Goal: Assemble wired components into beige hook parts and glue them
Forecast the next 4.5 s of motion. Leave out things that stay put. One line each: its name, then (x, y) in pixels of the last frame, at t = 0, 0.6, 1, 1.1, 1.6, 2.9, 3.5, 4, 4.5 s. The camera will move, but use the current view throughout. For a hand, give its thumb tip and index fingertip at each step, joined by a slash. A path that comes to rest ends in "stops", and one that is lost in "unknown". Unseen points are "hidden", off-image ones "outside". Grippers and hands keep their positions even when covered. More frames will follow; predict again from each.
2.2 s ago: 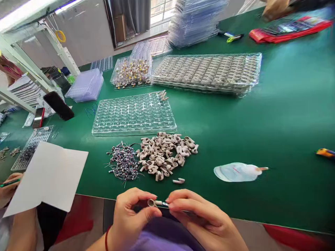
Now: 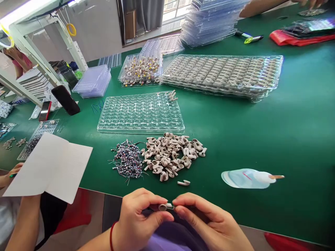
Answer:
beige hook-shaped shell: (165, 206) (168, 208) (171, 212) (171, 212) (167, 213) (153, 196) (156, 196) stops
small wired component: (173, 207) (175, 209) (176, 213) (176, 214) hidden (154, 191) (157, 192) stops
translucent glue bottle: (248, 178) (248, 178) (248, 178) (248, 178) (248, 178) (246, 182) (202, 216) stops
left hand: (177, 219)/(169, 205) (175, 220)/(170, 208) (172, 222)/(175, 213) (171, 221)/(176, 214) (168, 224)/(169, 209) (155, 194)/(155, 197) (158, 197)/(156, 200) stops
right hand: (177, 208)/(175, 208) (177, 213)/(174, 212) (177, 216)/(174, 216) (177, 216)/(174, 217) (177, 214)/(175, 216) (228, 186)/(235, 173) (191, 222)/(191, 207) stops

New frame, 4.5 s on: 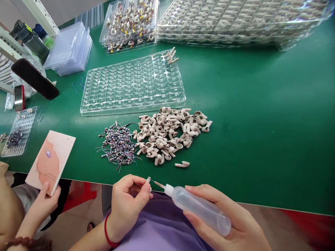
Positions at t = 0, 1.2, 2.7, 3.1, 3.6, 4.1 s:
beige hook-shaped shell: (148, 182) (160, 202) (167, 215) (166, 215) (165, 212) (167, 210)
small wired component: (149, 178) (164, 197) hidden hidden hidden hidden
translucent glue bottle: (199, 208) (252, 159) stops
left hand: (150, 185)/(148, 188) (161, 200)/(161, 204) (169, 217)/(173, 218) (170, 217)/(172, 221) (168, 214)/(168, 218) (167, 211)/(169, 216)
right hand: (187, 208)/(186, 194) (219, 213)/(208, 193) (172, 219)/(170, 223) (171, 218)/(166, 217) (173, 217)/(166, 213) (173, 217)/(168, 213)

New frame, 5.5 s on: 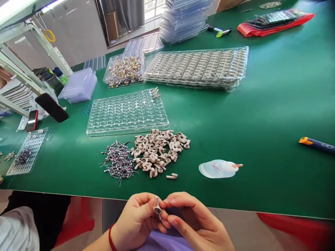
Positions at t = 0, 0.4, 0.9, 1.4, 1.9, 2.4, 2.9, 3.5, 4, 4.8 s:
beige hook-shaped shell: (158, 206) (157, 205) (157, 207) (161, 213) (158, 212) (159, 211) (158, 208) (162, 214) (161, 212) (160, 212)
left hand: (158, 201)/(163, 209) (158, 199)/(163, 207) (159, 201)/(160, 209) (163, 209)/(163, 216) (163, 212)/(160, 214) (158, 206)/(161, 209) (166, 212)/(159, 205) (162, 208)/(164, 218) (164, 208)/(163, 209) (166, 211)/(164, 209)
right hand: (173, 215)/(171, 206) (172, 215)/(168, 205) (165, 207)/(159, 200) (170, 219)/(166, 205) (167, 217)/(162, 212) (165, 215)/(161, 211) (167, 212)/(158, 208) (170, 216)/(161, 213) (170, 214)/(162, 211) (167, 213)/(160, 211)

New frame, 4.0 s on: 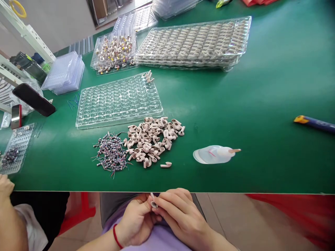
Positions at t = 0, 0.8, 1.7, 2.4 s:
beige hook-shaped shell: (154, 202) (153, 202) (155, 217) (158, 215)
left hand: (157, 199)/(156, 198) (159, 201)/(157, 199) (157, 206)/(155, 218) (157, 211)/(154, 216)
right hand: (163, 204)/(154, 202) (160, 203)/(153, 202) (167, 217)/(157, 220) (166, 215)/(160, 221)

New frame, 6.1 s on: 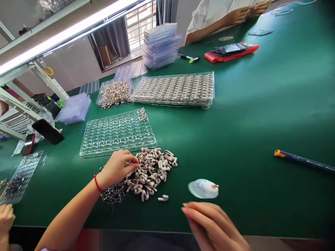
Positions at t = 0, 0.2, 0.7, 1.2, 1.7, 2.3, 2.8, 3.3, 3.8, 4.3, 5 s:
beige hook-shaped shell: (163, 199) (162, 202) (156, 212) hidden hidden (157, 209) (157, 209) (159, 211) (155, 224) (157, 224) (157, 226)
small wired component: hidden hidden (124, 198) (125, 200) (139, 214) (149, 227) (163, 227) (180, 217) (170, 220) (172, 224) (170, 231)
left hand: (138, 166)/(139, 169) (122, 176)/(124, 179) (125, 200)/(127, 196) (121, 207)/(121, 197) (138, 214)/(143, 211) (148, 229)/(146, 222) (145, 218)/(146, 221) (163, 216)/(165, 213) (155, 234)/(157, 230) (153, 232)/(161, 232) (151, 236)/(165, 235)

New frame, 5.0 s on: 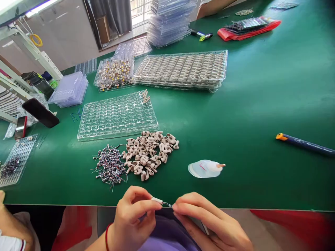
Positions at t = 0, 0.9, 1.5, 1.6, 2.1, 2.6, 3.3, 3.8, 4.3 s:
beige hook-shaped shell: (157, 201) (159, 205) (162, 208) (162, 208) (166, 212) (160, 212) (161, 216) stops
small wired component: (169, 205) (171, 205) (172, 209) (172, 210) (173, 213) (169, 214) (168, 217) stops
left hand: (148, 210)/(163, 208) (160, 214)/(156, 204) (162, 217)/(160, 209) (163, 218)/(160, 210) (165, 225)/(161, 215) (166, 217)/(163, 212) (168, 219)/(166, 223) (167, 219)/(165, 222) (167, 219)/(167, 221)
right hand: (183, 213)/(175, 214) (178, 208)/(173, 208) (175, 208)/(171, 212) (174, 210)/(170, 213) (175, 217)/(170, 213) (174, 217)/(168, 214) (173, 218)/(168, 220) stops

